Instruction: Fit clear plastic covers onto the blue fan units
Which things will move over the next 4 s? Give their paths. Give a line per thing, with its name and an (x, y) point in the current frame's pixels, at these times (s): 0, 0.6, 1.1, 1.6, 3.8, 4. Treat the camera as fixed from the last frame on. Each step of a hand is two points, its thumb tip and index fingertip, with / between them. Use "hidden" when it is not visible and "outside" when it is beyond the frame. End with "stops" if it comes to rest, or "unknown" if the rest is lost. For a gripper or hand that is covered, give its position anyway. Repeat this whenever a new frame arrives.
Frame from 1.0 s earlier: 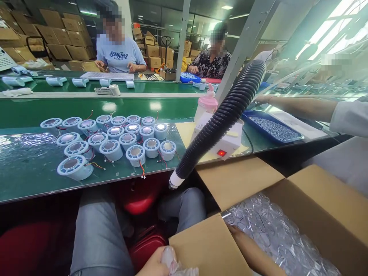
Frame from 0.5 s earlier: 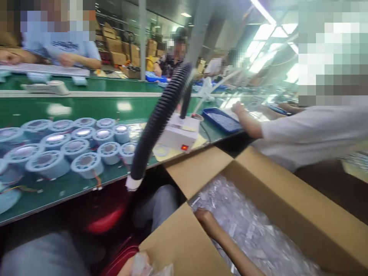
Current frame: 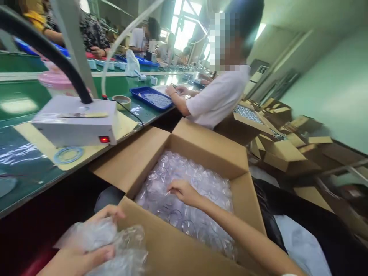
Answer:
crumpled bunch of clear plastic film: (106, 245) (179, 167) (172, 181) (175, 182) (169, 170) (169, 168)
left hand: (117, 249)/(122, 222) (184, 160)/(181, 163) (177, 165)/(174, 168) (180, 167)/(176, 171) (174, 152)/(176, 156) (171, 154)/(171, 157)
right hand: (168, 189)/(168, 192) (215, 231)/(206, 225) (204, 235)/(213, 240) unknown

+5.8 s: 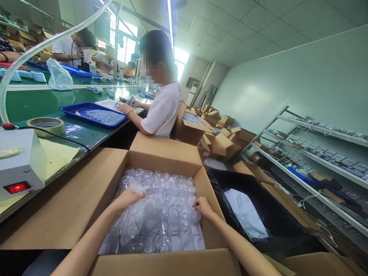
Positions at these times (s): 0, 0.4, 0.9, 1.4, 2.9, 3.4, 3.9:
crumpled bunch of clear plastic film: (140, 215) (138, 227) (135, 218) (135, 224) hidden (138, 221) (139, 220)
left hand: (148, 193)/(146, 194) (157, 214)/(155, 208) (147, 197)/(147, 194) (148, 195)/(145, 198) unknown
right hand: (189, 205)/(191, 206) (149, 201)/(150, 201) (185, 185)/(185, 181) (187, 187)/(189, 187) (172, 178)/(173, 173) (173, 183)/(174, 181) (175, 177)/(176, 178)

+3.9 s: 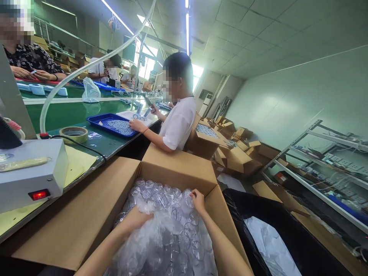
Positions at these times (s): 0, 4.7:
crumpled bunch of clear plastic film: (147, 242) (139, 246)
right hand: (186, 193)/(187, 194) (152, 191)/(152, 189)

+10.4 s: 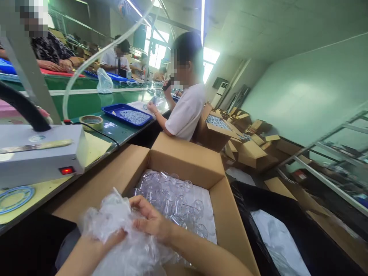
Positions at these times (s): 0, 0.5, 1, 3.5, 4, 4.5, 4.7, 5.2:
crumpled bunch of clear plastic film: (121, 234) (181, 226) (294, 245) hidden hidden hidden hidden hidden

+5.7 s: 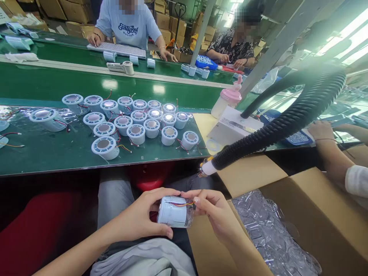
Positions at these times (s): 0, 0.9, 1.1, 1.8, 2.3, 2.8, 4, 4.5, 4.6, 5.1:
light blue fan unit with wires: (173, 212) (174, 217) (174, 217) (175, 219) (176, 219) (177, 219) (143, 79) (139, 86) stops
clear plastic cover: (181, 212) (180, 217) (180, 217) (181, 219) (182, 220) (182, 219) (144, 80) (139, 88) stops
light blue fan unit with wires: (105, 148) (105, 148) (105, 148) (105, 148) (105, 148) (105, 148) (105, 148) (105, 148) (104, 152) (140, 211)
left hand: (174, 237)/(180, 195) (169, 247)/(177, 193) (168, 246)/(177, 194) (168, 248)/(180, 199) (170, 241)/(182, 202) (170, 245)/(178, 194) (162, 82)/(158, 81) (116, 131)/(103, 130) (110, 156)/(108, 140) (152, 186)/(151, 198)
right hand: (192, 197)/(194, 212) (184, 244)/(184, 203) (185, 244)/(184, 203) (192, 209)/(184, 210) (195, 193)/(184, 250) (185, 242)/(185, 204) unknown

